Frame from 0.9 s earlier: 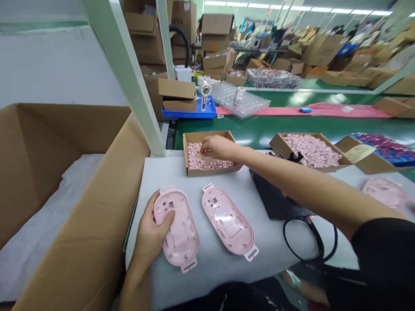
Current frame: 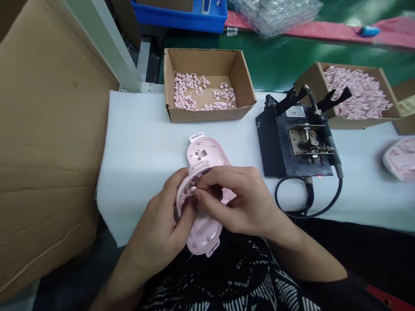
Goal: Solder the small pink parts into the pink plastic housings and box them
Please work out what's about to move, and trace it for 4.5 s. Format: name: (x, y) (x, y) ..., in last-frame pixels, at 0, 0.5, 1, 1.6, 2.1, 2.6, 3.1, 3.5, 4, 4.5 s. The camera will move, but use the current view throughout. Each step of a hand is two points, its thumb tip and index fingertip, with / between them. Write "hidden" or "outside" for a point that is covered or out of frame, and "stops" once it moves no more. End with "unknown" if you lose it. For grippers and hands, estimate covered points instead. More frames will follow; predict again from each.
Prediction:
pink oval plastic housing: (200, 214) (200, 211) (204, 224) (153, 188) (149, 171) (144, 167) stops
pink oval plastic housing: (209, 157) (209, 157) (209, 157) (209, 157) (209, 157) (221, 182) (237, 194) (231, 188) (230, 184) (231, 182)
left hand: (194, 198)/(193, 168) (197, 194)/(200, 169) (197, 196)/(203, 178) (136, 158)/(125, 140) (129, 146)/(120, 127) (198, 158)/(192, 155) (220, 170)/(220, 158) (223, 170)/(224, 159) (220, 174)/(223, 161) (220, 173)/(222, 163)
right hand: (201, 193)/(202, 196) (205, 186)/(208, 182) (207, 190)/(200, 177) (213, 131)/(188, 110) (192, 103)/(197, 99) (198, 104)/(204, 94) (217, 77)/(208, 80) (241, 170)/(231, 172) (244, 171)/(233, 167) (242, 199)/(232, 195)

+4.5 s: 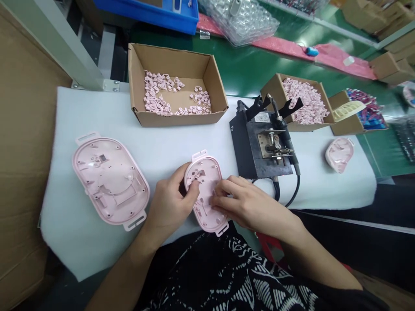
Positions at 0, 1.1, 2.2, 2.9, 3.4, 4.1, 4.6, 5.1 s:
pink oval plastic housing: (207, 194) (208, 197) (203, 206) (203, 209) (202, 207) (206, 197) stops
black soldering iron: (285, 136) (285, 136) (285, 136) (285, 136) (299, 129) (279, 187) (274, 188) (272, 188)
small pink button part: hidden (202, 177) (196, 183) hidden hidden (196, 177) stops
left hand: (197, 182)/(198, 171) (199, 185)/(204, 171) (195, 186)/(201, 175) (198, 184)/(200, 181) (203, 181)/(201, 179) (200, 178)/(203, 172) stops
right hand: (219, 206)/(210, 202) (210, 186)/(207, 183) (204, 179)/(199, 161) (215, 181)/(204, 163) (295, 134)/(294, 126) (274, 188)/(276, 184) (262, 183)/(271, 184) (261, 182)/(268, 185)

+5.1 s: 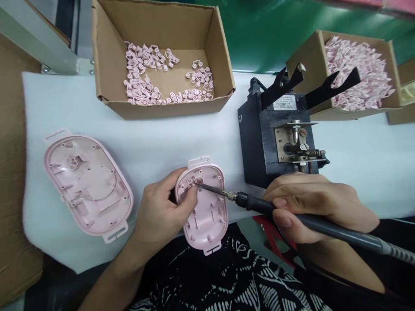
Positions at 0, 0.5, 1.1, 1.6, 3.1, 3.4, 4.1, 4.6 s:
pink oval plastic housing: (88, 185) (88, 185) (88, 185) (88, 185) (96, 192) (105, 205) (113, 207) (114, 207)
pink oval plastic housing: (202, 206) (201, 207) (201, 207) (202, 208) (196, 193) stops
black soldering iron: (287, 214) (286, 214) (286, 213) (286, 214) hidden hidden (157, 198) (157, 200)
small pink button part: (74, 162) (74, 162) (74, 162) (74, 162) hidden (89, 174) (109, 176) (109, 178)
small pink button part: (191, 182) (191, 183) (192, 183) (192, 184) (188, 166) stops
left hand: (193, 186)/(198, 173) (193, 188)/(198, 176) (193, 188)/(198, 175) (193, 188)/(197, 176) (68, 170)/(55, 160) (92, 181)/(78, 165) (100, 181)/(100, 162) (100, 182)/(96, 167)

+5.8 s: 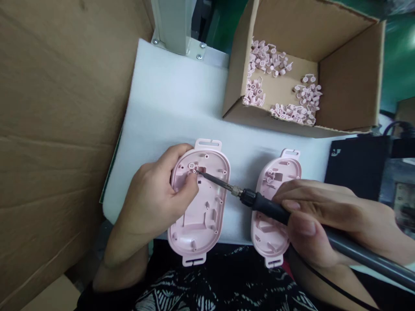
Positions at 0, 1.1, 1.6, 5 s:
pink oval plastic housing: (199, 202) (200, 203) (187, 212) hidden
black soldering iron: (295, 219) (296, 220) outside hidden
left hand: (192, 173)/(194, 156) (193, 173)/(196, 156) (205, 171)/(186, 149) unknown
right hand: (287, 206)/(286, 214) (296, 211)/(291, 215) outside unknown

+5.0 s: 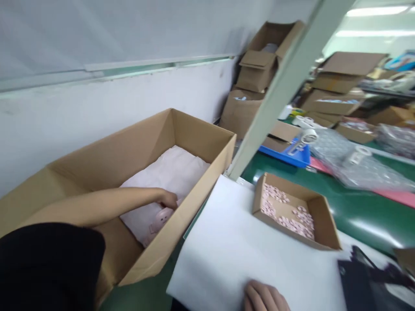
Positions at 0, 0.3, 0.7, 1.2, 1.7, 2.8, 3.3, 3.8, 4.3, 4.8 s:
pink oval plastic housing: hidden hidden (258, 282) (240, 258) (234, 252) (236, 251) (238, 253) (241, 256) (240, 260) (236, 264)
pink oval plastic housing: hidden hidden outside outside (294, 281) (283, 277) stops

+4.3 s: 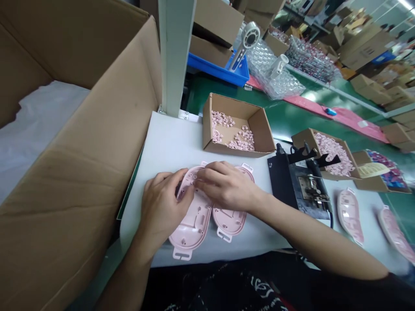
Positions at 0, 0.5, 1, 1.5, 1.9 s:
pink oval plastic housing: (193, 212) (191, 216) (187, 215) (187, 205) (191, 193)
pink oval plastic housing: (232, 207) (232, 207) (232, 207) (232, 207) (241, 199)
left hand: (188, 185)/(189, 171) (189, 185)/(190, 177) (188, 181)/(186, 174) (181, 174)/(176, 159) (237, 184)/(235, 162)
right hand: (202, 187)/(197, 184) (199, 183)/(189, 168) (208, 167)/(194, 152) (238, 127)/(242, 123) (272, 128)/(263, 127)

